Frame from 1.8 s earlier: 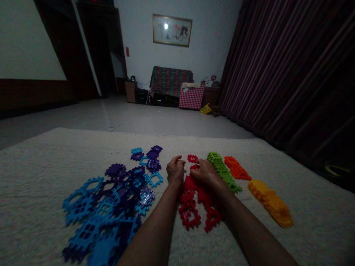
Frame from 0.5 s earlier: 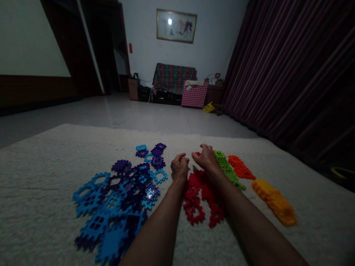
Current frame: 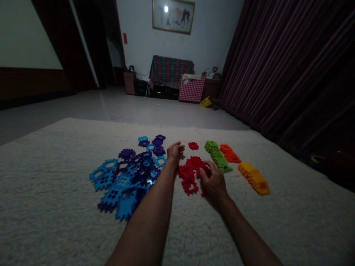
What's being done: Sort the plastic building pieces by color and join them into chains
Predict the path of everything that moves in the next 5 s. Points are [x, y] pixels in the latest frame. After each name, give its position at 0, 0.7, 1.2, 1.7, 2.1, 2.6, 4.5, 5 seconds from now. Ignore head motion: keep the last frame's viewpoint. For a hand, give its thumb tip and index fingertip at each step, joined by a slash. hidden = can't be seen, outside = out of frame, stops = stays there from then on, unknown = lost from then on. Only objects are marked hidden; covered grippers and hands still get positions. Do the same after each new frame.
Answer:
red plastic building piece: hidden hidden hidden [195, 165] [194, 164] [201, 150] [193, 145] [193, 145]
pile of blue and purple pieces: [128, 180] [118, 182] [117, 185] stops
left hand: [183, 146]/[181, 142] [168, 147]/[170, 143] [193, 157]/[197, 154] [182, 149]/[184, 145] stops
right hand: [202, 168]/[201, 163] [203, 168]/[202, 164] [208, 166]/[206, 162] [207, 168]/[205, 163] [195, 164]/[198, 159] [199, 150]/[200, 148] [193, 152]/[193, 151] [195, 170]/[193, 164]

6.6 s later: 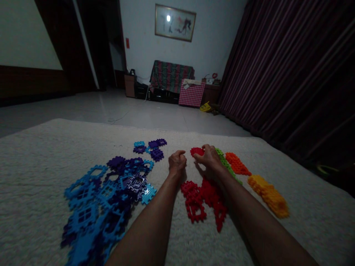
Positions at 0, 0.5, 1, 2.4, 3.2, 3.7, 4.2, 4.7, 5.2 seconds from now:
red plastic building piece: [195, 159] [196, 152] [197, 152] [197, 152] [197, 152] [197, 152] hidden hidden hidden
red plastic frame piece: hidden hidden hidden [201, 172] [197, 168] [196, 166] [197, 151] stops

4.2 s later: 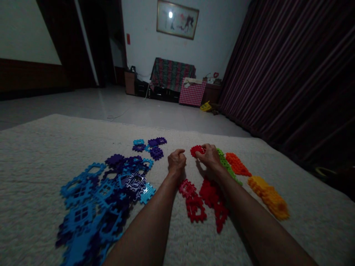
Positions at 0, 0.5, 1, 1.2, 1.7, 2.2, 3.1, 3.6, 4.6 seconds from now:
red plastic window piece: [187, 188] [187, 188] [187, 188] [187, 188] [186, 187] [192, 174] [197, 171] [198, 151] [198, 151]
right hand: [198, 152]/[201, 148] [199, 154]/[200, 151] [202, 176]/[200, 178] [203, 178]/[201, 180] [187, 196]/[189, 187] [197, 171]/[196, 179] [198, 175]/[197, 172] [204, 155]/[201, 144] [209, 207]/[199, 176]

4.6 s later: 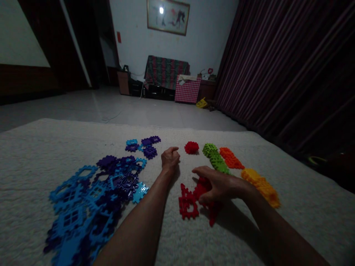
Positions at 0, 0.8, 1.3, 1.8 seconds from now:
solid red plastic piece: [202, 189] [193, 175] [192, 174] hidden
right hand: [202, 202]/[192, 172] [197, 179]/[194, 169] [190, 181]/[190, 169] unknown

